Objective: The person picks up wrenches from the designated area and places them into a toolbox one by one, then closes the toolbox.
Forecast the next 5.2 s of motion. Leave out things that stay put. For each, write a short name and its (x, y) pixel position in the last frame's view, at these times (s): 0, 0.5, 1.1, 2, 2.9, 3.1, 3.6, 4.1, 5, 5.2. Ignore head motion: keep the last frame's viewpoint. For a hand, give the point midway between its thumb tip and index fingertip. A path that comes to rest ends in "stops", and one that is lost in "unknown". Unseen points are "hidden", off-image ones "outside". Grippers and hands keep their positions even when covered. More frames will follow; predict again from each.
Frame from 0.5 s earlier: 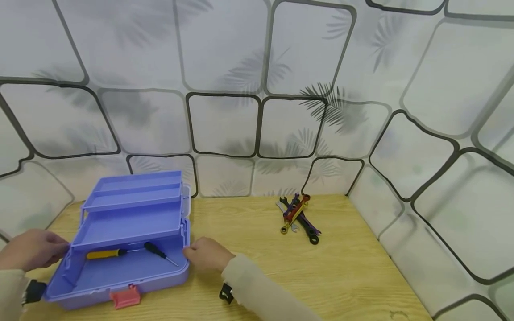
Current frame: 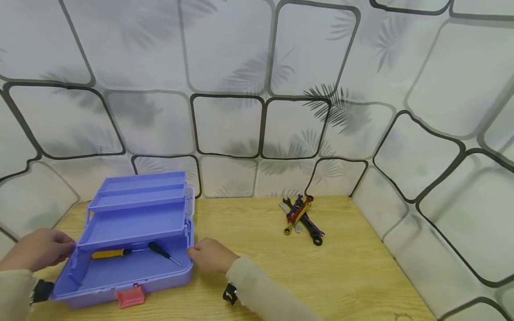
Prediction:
purple plastic toolbox: (133, 239) (144, 237) (176, 233) (225, 229) (243, 229) stops
right hand: (195, 255) (203, 254) (231, 253) (281, 251) (294, 248) (297, 239) (315, 233) (321, 230) (319, 236) (321, 235)

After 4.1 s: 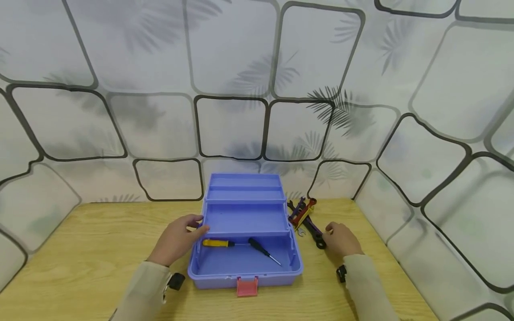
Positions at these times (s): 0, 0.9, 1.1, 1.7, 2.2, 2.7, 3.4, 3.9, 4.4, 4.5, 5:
purple wrench: (313, 224) (313, 224) (314, 225) (318, 224) (316, 223) (317, 225) (318, 210) (311, 202) (309, 199) stops
right hand: (324, 232) (322, 239) (325, 238) (326, 235) (324, 231) (325, 236) (326, 220) (321, 213) (320, 211) stops

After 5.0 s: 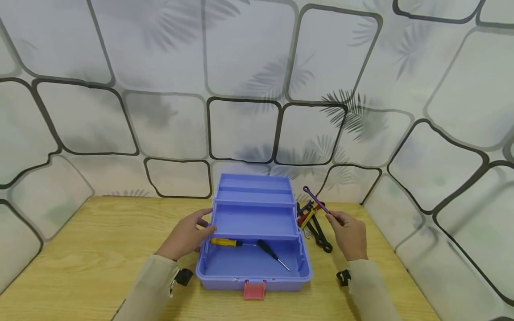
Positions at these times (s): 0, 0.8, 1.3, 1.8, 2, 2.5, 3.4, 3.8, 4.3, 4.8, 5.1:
purple wrench: (318, 202) (312, 201) (302, 204) (299, 206) (297, 207) (288, 213) (264, 230) (261, 231) stops
right hand: (327, 214) (323, 213) (315, 215) (312, 216) (311, 217) (302, 220) (276, 230) (276, 230) (280, 226) (323, 214) (326, 222)

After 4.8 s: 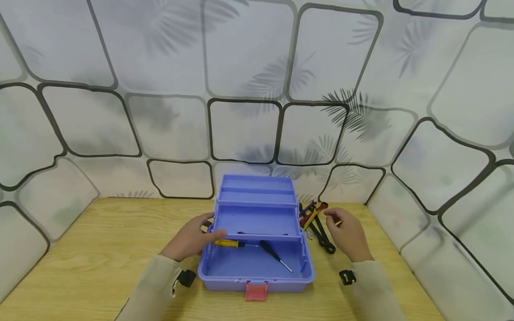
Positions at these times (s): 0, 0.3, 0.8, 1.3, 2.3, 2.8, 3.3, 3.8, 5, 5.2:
gold wrench: (312, 218) (312, 218) (312, 218) (312, 218) (310, 219) (311, 224) (311, 231) stops
right hand: (325, 214) (329, 223) (321, 238) (313, 240) (299, 239) (303, 246) (311, 250) (319, 250) (327, 245) (327, 245)

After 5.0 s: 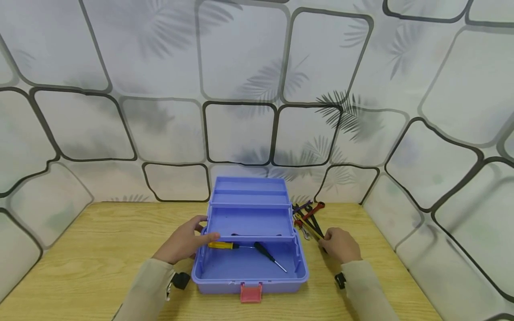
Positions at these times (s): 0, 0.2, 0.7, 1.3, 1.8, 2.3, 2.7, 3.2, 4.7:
gold wrench: (311, 230) (310, 229) (311, 227) (311, 223) (315, 203) (316, 198) (315, 198) (312, 199) (300, 204)
right hand: (324, 245) (324, 245) (324, 244) (323, 234) (324, 221) (325, 215) (324, 215) (321, 216) (312, 218)

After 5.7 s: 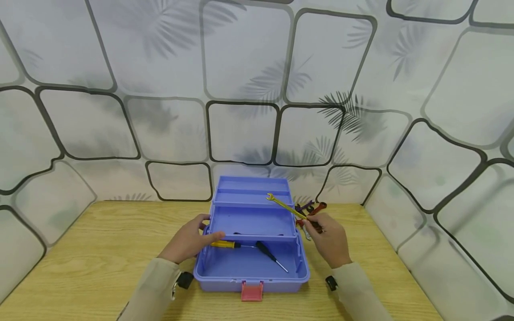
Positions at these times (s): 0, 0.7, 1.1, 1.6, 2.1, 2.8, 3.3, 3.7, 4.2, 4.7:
gold wrench: (288, 208) (281, 213) (275, 220) (268, 226) (260, 229) (257, 230) stops
right hand: (304, 221) (300, 223) (294, 226) (285, 228) (277, 231) (274, 230) (302, 213) (323, 213) (324, 236) (323, 241)

